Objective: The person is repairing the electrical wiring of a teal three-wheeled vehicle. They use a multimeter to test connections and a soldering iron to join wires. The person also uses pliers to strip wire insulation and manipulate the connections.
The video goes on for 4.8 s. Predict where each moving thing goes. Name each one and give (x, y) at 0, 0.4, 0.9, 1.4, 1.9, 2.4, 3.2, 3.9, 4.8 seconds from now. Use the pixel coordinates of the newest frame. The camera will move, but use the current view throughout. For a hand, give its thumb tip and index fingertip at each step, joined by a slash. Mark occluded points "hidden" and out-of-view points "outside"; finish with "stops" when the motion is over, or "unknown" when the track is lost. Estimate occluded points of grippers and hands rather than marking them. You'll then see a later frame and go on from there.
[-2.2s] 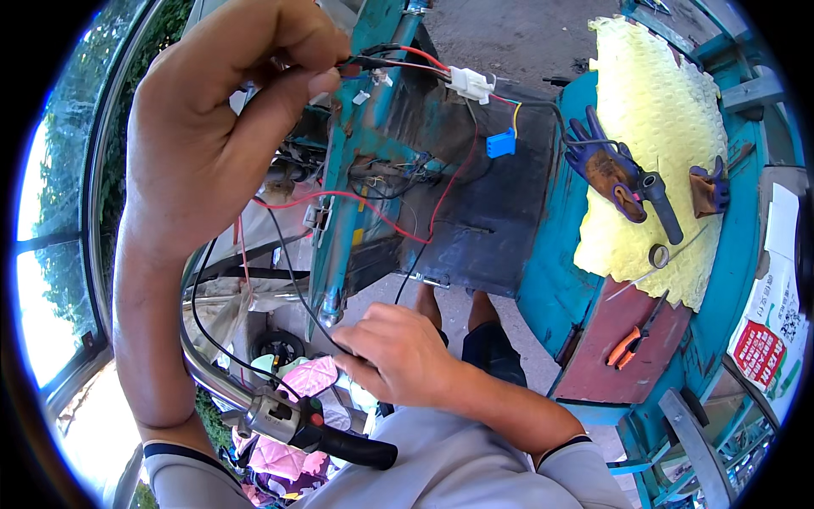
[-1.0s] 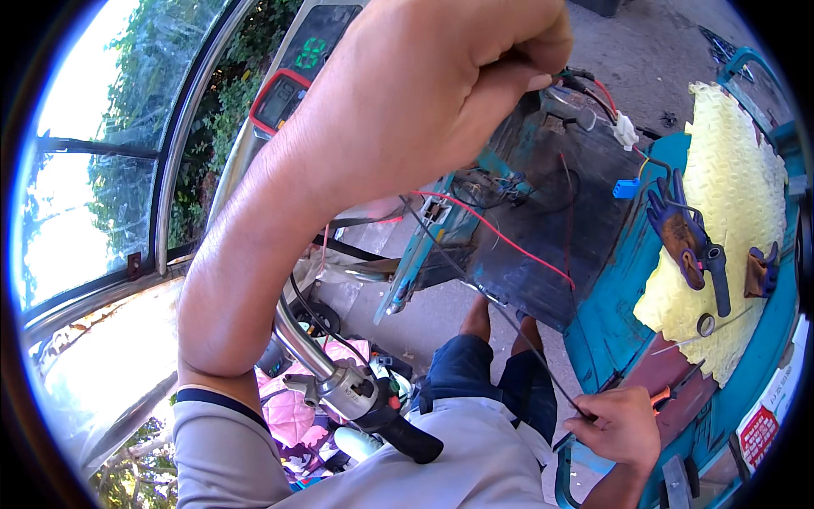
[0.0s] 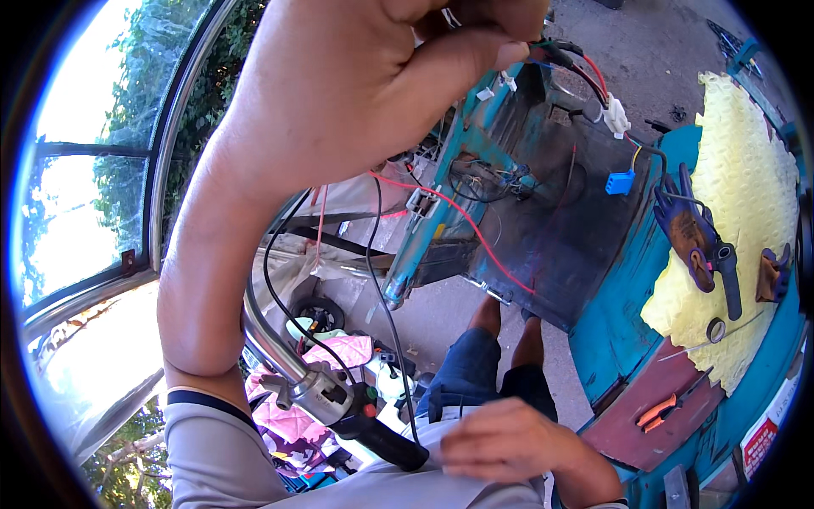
black throttle grip with cable: (729, 277) (729, 277) (729, 277) (729, 277) (729, 277) (729, 277) (729, 277) (720, 310) (659, 402)
wire bundle with white connector: (607, 102) (595, 92) (589, 86) (606, 92) (590, 112) (601, 132) (585, 143) (534, 144) (565, 153)
black multimeter test lead: (387, 312) (418, 247) stops
purple and brown work glove: (686, 233) (686, 233) (686, 233) (686, 233) (686, 233) (686, 233) (686, 233) (649, 211) (613, 227)
left hand: (491, 46)/(511, 37) (507, 47)/(522, 29) (510, 63)/(521, 35) (491, 56)/(514, 37) (466, 71)/(485, 67) (492, 119)/(515, 101) (492, 137)/(505, 119) (497, 151)/(503, 110) (523, 150)/(523, 96)
right hand: (453, 463)/(445, 449) (501, 314)/(511, 289) (384, 181)/(406, 154) (398, 158)/(413, 143) (583, 183)/(577, 122) (646, 148)/(608, 115) (662, 265)/(667, 258) (704, 324)/(721, 304) (658, 397)/(659, 390)

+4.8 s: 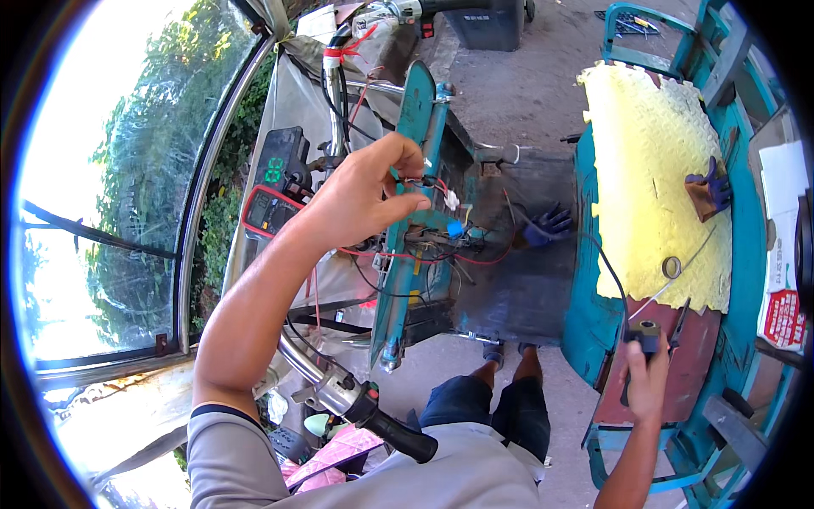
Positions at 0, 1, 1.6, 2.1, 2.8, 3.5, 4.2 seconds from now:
left hand: (421, 202)/(411, 171) (417, 169)/(406, 156) (423, 173)/(416, 163) (424, 172)/(416, 170) (426, 180)/(420, 171) (414, 179)/(434, 175) (430, 182)/(434, 182)
right hand: (634, 340)/(638, 337) (625, 344)/(641, 331) (620, 346)/(642, 328) (629, 343)/(641, 332) (625, 344)/(635, 332) (618, 347)/(644, 327) (616, 347)/(643, 326)

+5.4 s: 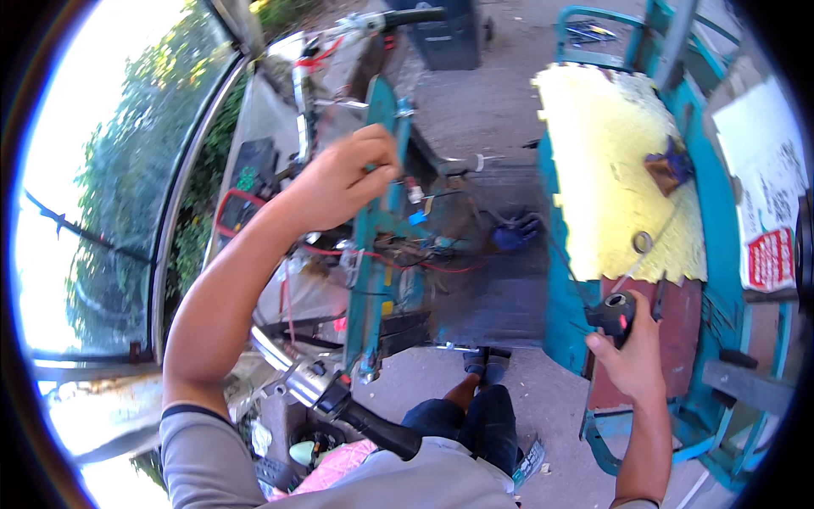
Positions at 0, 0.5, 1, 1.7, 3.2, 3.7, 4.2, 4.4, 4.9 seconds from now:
black throttle grip with cable: (616, 317) (648, 328) (575, 407) (530, 444) (582, 385) (659, 276) (659, 258) stops
wire bundle with white connector: (413, 190) (396, 189) (373, 161) (382, 178) (415, 196) (423, 186) (440, 188) (440, 190) (438, 195)
left hand: (390, 171)/(384, 172) (352, 161)/(344, 167) (362, 132)/(376, 105) (379, 124)/(372, 131) (393, 157)/(384, 161) (372, 166)/(371, 177) (382, 171)/(387, 180) stops
right hand: (583, 339)/(619, 296) (578, 313)/(617, 300) (522, 346)/(553, 337) (485, 376)/(520, 365) (553, 348)/(589, 347) (633, 276)/(655, 281) (644, 261)/(665, 262) (643, 258)/(666, 254) (559, 239)/(572, 221)

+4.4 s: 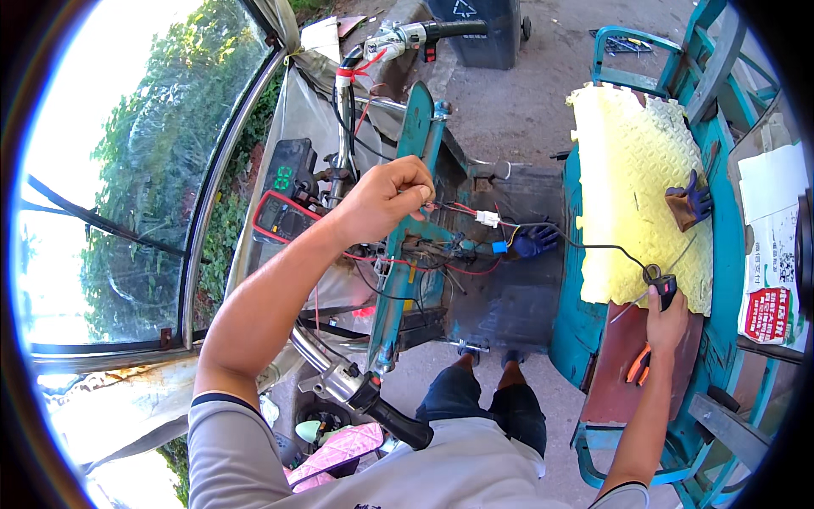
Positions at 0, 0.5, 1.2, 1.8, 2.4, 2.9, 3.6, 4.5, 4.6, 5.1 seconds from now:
wire bundle with white connector: (477, 215) (474, 220) (444, 211) (438, 208) (436, 207) (435, 208) (435, 206) (439, 211) stops
left hand: (427, 191)/(429, 200) (428, 190)/(431, 199) (432, 195)/(434, 201) (433, 193)/(436, 198) (432, 194)/(436, 198) (428, 189)/(431, 193) (431, 195)/(432, 197) (431, 203)/(433, 206) (431, 203)/(433, 206) (431, 209)/(435, 206)
right hand: (654, 290)/(676, 289) (577, 272)/(592, 257) (438, 217)/(443, 210) (439, 216)/(441, 213) (436, 212)/(443, 211) (437, 217)/(442, 212) (437, 208)/(444, 205) (439, 215)/(447, 218) stops

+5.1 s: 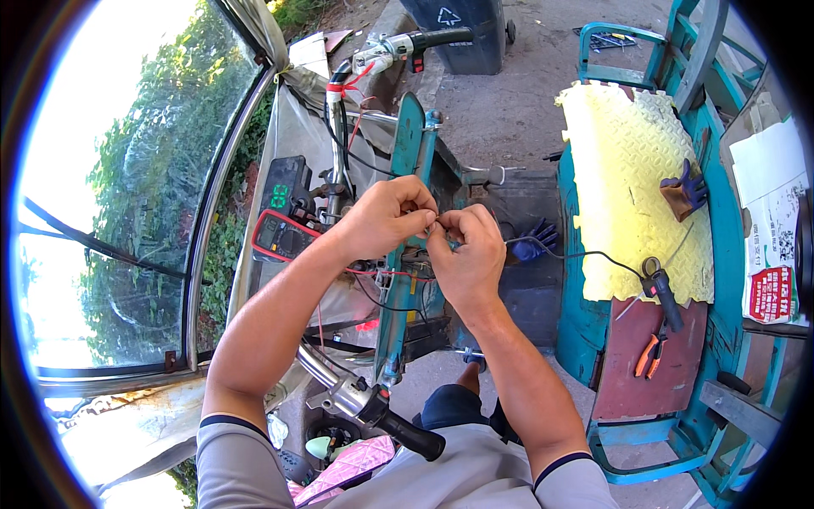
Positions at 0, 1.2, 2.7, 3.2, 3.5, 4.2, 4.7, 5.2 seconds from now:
black throttle grip with cable: (665, 298) (665, 298) (533, 376) (537, 404) (533, 391) (539, 362) stops
wire bundle with white connector: (436, 221) (474, 236) (393, 180) (407, 184) (436, 205) (438, 214) stops
left hand: (428, 219)/(431, 216) (429, 214)/(428, 214) (399, 148)/(411, 143) (409, 142)/(407, 146) (422, 176)/(417, 176) (422, 194)/(427, 193) (427, 188)/(425, 192) (425, 185)/(427, 182)
right hand: (435, 226)/(443, 228) (599, 258)/(605, 250) (510, 346)/(528, 346) (515, 369)/(522, 366) (511, 376)/(540, 374) (520, 356)/(545, 361) stops

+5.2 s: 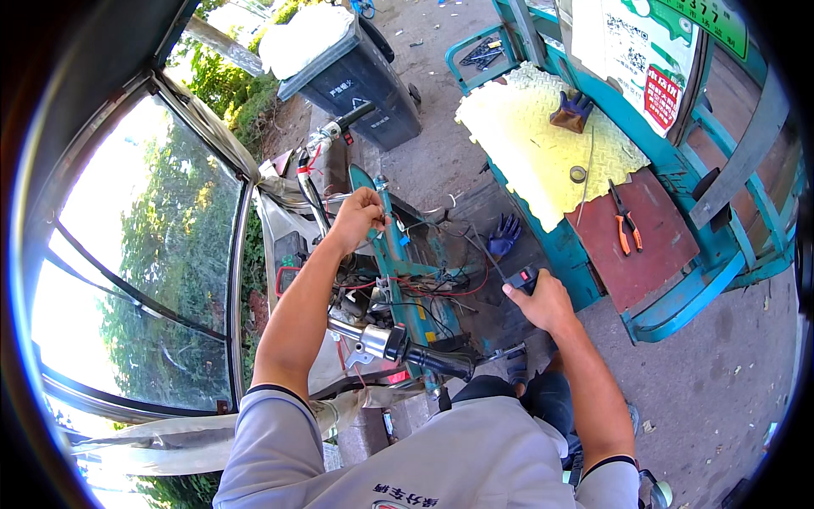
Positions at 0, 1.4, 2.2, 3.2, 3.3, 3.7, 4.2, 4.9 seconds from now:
black throttle grip with cable: (524, 281) (515, 276) (513, 270) (514, 265) (510, 262) (503, 256) (521, 268) (507, 282)
left hand: (382, 206)/(382, 204) (396, 217)/(401, 217) (400, 223)/(402, 217) (391, 210)/(393, 209) (385, 211)/(386, 214) (372, 205)/(376, 206) (373, 206)/(375, 208) (395, 221)/(399, 208)
right hand: (508, 290)/(537, 288) (501, 286)/(530, 286) (499, 280)/(527, 281) (495, 272)/(523, 269) (491, 270)/(517, 270) (486, 260)/(501, 272) (500, 262)/(504, 284) (497, 292)/(523, 286)

